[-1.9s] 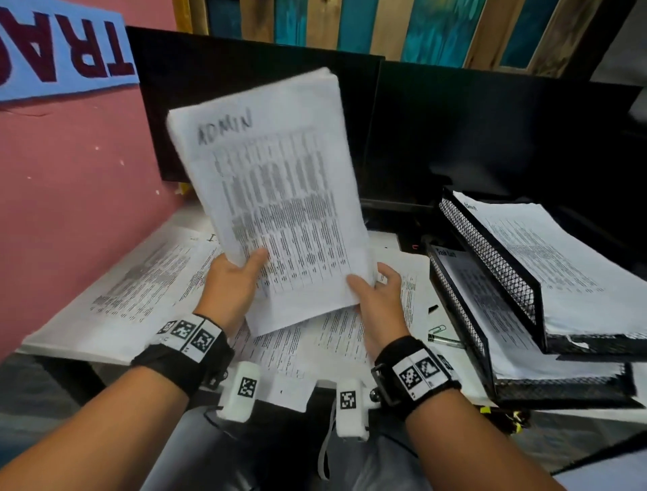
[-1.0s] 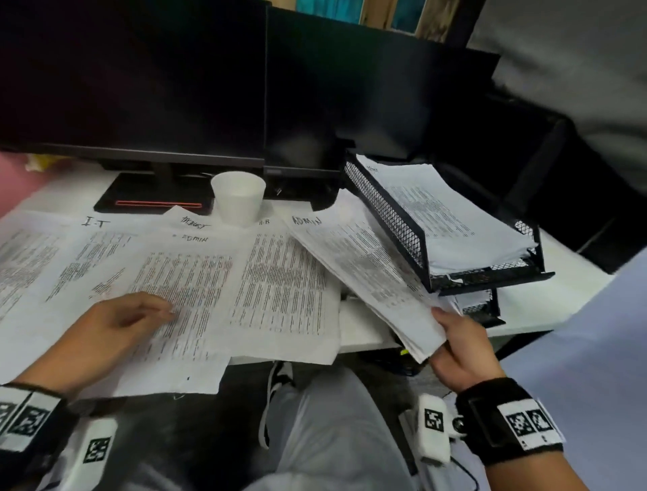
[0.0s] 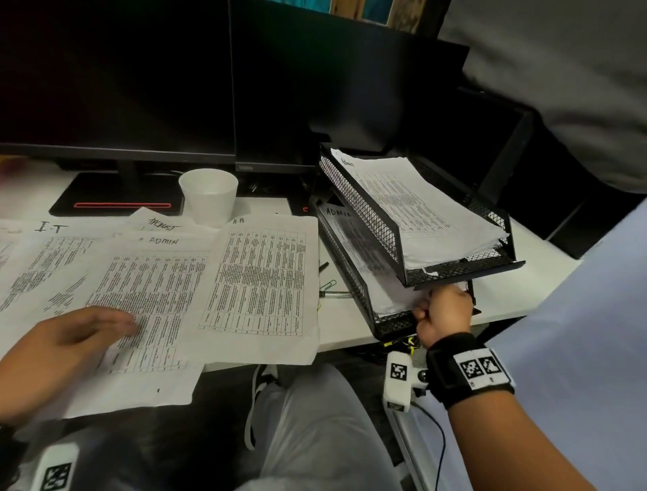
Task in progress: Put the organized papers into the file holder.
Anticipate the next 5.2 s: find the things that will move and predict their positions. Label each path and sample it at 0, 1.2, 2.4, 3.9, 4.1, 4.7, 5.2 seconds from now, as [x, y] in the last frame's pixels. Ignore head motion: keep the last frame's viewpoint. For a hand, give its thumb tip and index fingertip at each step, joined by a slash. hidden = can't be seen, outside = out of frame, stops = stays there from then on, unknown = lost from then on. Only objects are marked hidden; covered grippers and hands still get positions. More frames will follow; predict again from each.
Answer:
printed papers marked H-R: [258, 283] [270, 254] [181, 329] [188, 314] [189, 312] hidden hidden
printed sheet marked MGMT: [157, 224] [157, 224] [157, 224] [93, 271] [33, 227] [184, 288] [189, 292]
printed sheet marked IT: [38, 271] [38, 271] [38, 271] [38, 271] [38, 271] [38, 271] [70, 301]
left hand: [120, 330]/[134, 321] [139, 334]/[135, 321] [99, 316]/[86, 284] [49, 326]/[57, 294] outside [115, 320]/[127, 327] [21, 321]/[6, 301]
right hand: [433, 305]/[436, 286] [309, 225]/[299, 217] [232, 290]/[217, 268] [236, 288]/[227, 274] [237, 288]/[225, 272] [226, 266]/[231, 264] [234, 292]/[226, 274]

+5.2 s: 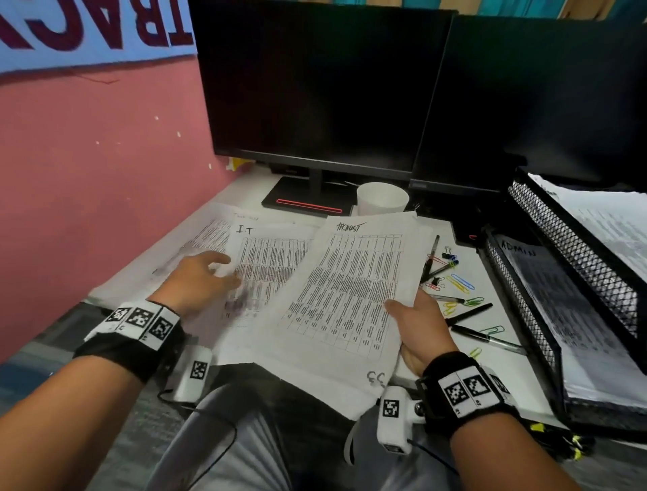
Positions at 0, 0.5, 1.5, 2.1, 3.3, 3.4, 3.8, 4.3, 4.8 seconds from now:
printed sheet marked IT: [263, 273] [277, 267] [279, 264] [286, 241] [335, 301] [335, 302] [335, 303] [348, 315] hidden
printed sheet marked Task List: [187, 248] [187, 248] [187, 248] [187, 248] [270, 261] [265, 263] [269, 251] [264, 219] hidden
left hand: [240, 279]/[234, 262] [262, 285]/[261, 271] [273, 271]/[277, 260] [262, 285]/[285, 263] [270, 265]/[270, 259] [253, 268]/[246, 260] [246, 280]/[257, 261] [220, 230]/[236, 208] [307, 296]/[290, 239]

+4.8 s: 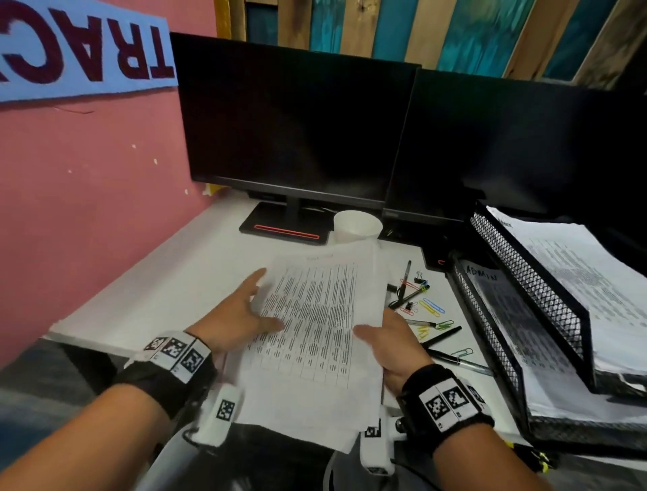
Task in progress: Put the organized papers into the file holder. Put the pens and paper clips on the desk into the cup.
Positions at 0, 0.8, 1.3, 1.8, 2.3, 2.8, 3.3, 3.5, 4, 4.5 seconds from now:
gathered stack of printed sheets: [308, 329] [305, 235] [310, 231] [316, 230] [475, 326] [568, 378] [532, 348] [531, 348] [480, 289] [480, 289]
left hand: [286, 326]/[269, 268] [278, 240]/[269, 219] [276, 264]/[279, 261] [301, 279]/[312, 280] [271, 302]/[284, 308] [258, 300]/[270, 303] [248, 298]/[255, 299] [249, 298]/[256, 298] [267, 303]/[281, 307] [269, 302]/[282, 301]
right hand: [357, 334]/[349, 310] [357, 247]/[370, 216] [345, 288]/[358, 265] [376, 302]/[374, 293] [546, 400]/[527, 382] outside [622, 418]/[615, 389] [622, 418]/[616, 397] [432, 334]/[432, 331] [355, 240]/[365, 227]

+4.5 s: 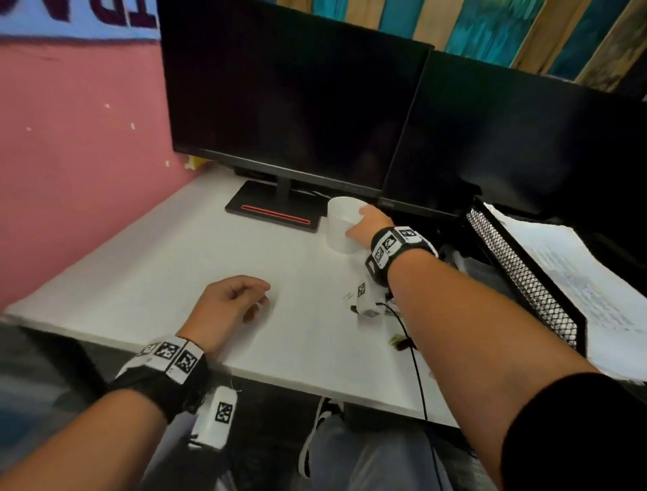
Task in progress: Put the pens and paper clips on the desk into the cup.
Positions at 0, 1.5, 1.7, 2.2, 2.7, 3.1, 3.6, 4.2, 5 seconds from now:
white cup: [345, 223] [286, 289] [291, 291] [291, 292] [298, 294] [286, 296] [246, 315] [257, 326] [233, 309]
grey pen with black cap: [390, 317] [390, 317] [390, 317] [361, 309] [363, 245] [284, 261] [218, 324] [229, 339] [201, 319]
black pen: hidden [400, 339] [383, 318] [366, 290] [367, 216] [298, 263] [247, 293] [250, 309] [215, 288]
clear pen with black cap: [439, 353] [439, 353] [439, 353] [439, 353] [439, 353] [439, 353] [439, 353] [424, 297] [253, 293]
left hand: [257, 289]/[271, 290] [300, 335]/[278, 276] [302, 340]/[281, 277] [299, 342]/[279, 276] [306, 343]/[290, 277] [300, 348]/[281, 276] [260, 387]/[256, 321] [264, 394]/[245, 316] [247, 374]/[227, 304]
right hand: [348, 228]/[359, 215] [413, 338]/[402, 338] [391, 322]/[384, 321] [358, 305]/[365, 301] [360, 217]/[357, 217] [293, 224]/[293, 205] [412, 333]/[402, 323] [409, 281]/[399, 273] [371, 260]/[368, 248]

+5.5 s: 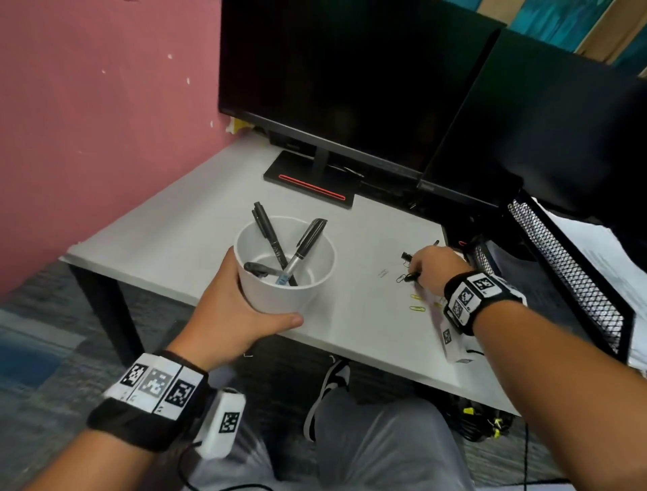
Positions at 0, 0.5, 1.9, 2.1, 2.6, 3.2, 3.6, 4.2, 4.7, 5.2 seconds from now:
white cup: [284, 264] [283, 261] [293, 275] [293, 279] [289, 273] [293, 274] [288, 271] [294, 273] [305, 281] [307, 283]
grey pen with black cap: [263, 270] [262, 268] [273, 281] [273, 283] [267, 279] [271, 280] [266, 276] [271, 278] [282, 285] [284, 287]
black pen: [273, 240] [271, 238] [284, 251] [285, 252] [280, 241] [285, 243] [280, 239] [286, 243] [295, 248] [296, 250]
clear pen with black cap: [300, 252] [299, 248] [312, 263] [306, 272] [311, 258] [314, 261] [310, 258] [315, 262] [325, 268] [325, 269]
dark capped pen: [411, 276] [429, 213] [396, 159] [328, 185] [273, 254] [276, 255] [272, 250] [277, 251] [288, 261] [289, 261]
slim brownish pen: [433, 246] [433, 246] [400, 196] [340, 228] [277, 239] [281, 242] [277, 237] [283, 241] [292, 247] [292, 249]
green paper clip: hidden hidden hidden hidden hidden [448, 302] [462, 288] [434, 271] [403, 254] hidden
left hand: [300, 323]/[273, 259] [301, 321]/[274, 252] [308, 335]/[283, 261] [310, 335]/[284, 256] [304, 333]/[281, 258] [306, 335]/[283, 261] [301, 330]/[278, 258] [305, 333]/[284, 263] [312, 342]/[292, 264] [316, 342]/[294, 262]
right hand: [425, 279]/[412, 276] [435, 219]/[435, 217] [398, 173]/[385, 162] [327, 211]/[320, 180] [398, 233]/[391, 225] [459, 306]/[445, 305] [462, 282]/[459, 284] [452, 322]/[464, 320] [408, 253]/[416, 261] [362, 231]/[336, 195]

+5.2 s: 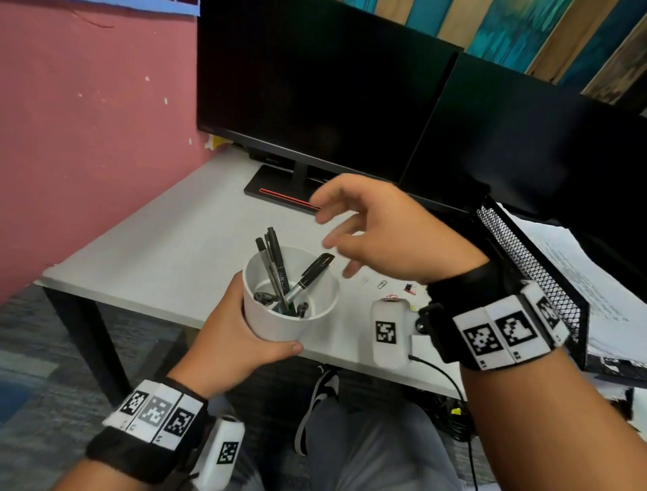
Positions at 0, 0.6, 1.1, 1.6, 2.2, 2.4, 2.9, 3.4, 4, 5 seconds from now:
white cup: [290, 294] [289, 295] [286, 295] [283, 293] [285, 296] [286, 296] [289, 298] [297, 301] [285, 290] [276, 284]
grey pen with black cap: [268, 299] [267, 299] [264, 298] [261, 295] [263, 298] [263, 298] [266, 301] [275, 304] [263, 294] [254, 288]
black pen: [278, 262] [281, 264] [278, 266] [275, 263] [277, 264] [278, 265] [281, 267] [287, 269] [274, 258] [265, 253]
clear pen with black cap: [306, 279] [308, 283] [305, 283] [302, 280] [305, 283] [306, 282] [308, 285] [315, 288] [305, 275] [296, 270]
dark capped pen: [272, 273] [272, 274] [269, 274] [267, 271] [269, 274] [270, 274] [273, 277] [280, 280] [266, 267] [258, 262]
slim brownish pen: [274, 261] [276, 263] [274, 263] [271, 260] [273, 262] [274, 262] [277, 266] [283, 268] [269, 256] [261, 251]
dark green paper clip: hidden hidden hidden hidden [452, 344] [443, 343] [411, 338] [384, 285] hidden hidden
left hand: [301, 352]/[276, 274] [301, 355]/[281, 283] [297, 354]/[278, 288] [295, 351]/[276, 286] [302, 357]/[278, 285] [304, 358]/[279, 285] [300, 359]/[282, 288] [306, 360]/[286, 285] [297, 349]/[272, 279] [288, 342]/[265, 276]
right hand: [340, 241]/[313, 209] [459, 354]/[440, 344] [453, 358]/[448, 361] [439, 360]/[434, 346] [466, 346]/[450, 340] [457, 344]/[447, 348] [421, 343]/[421, 344] [388, 280]/[395, 280] [376, 243]/[369, 238] [445, 296]/[435, 299]

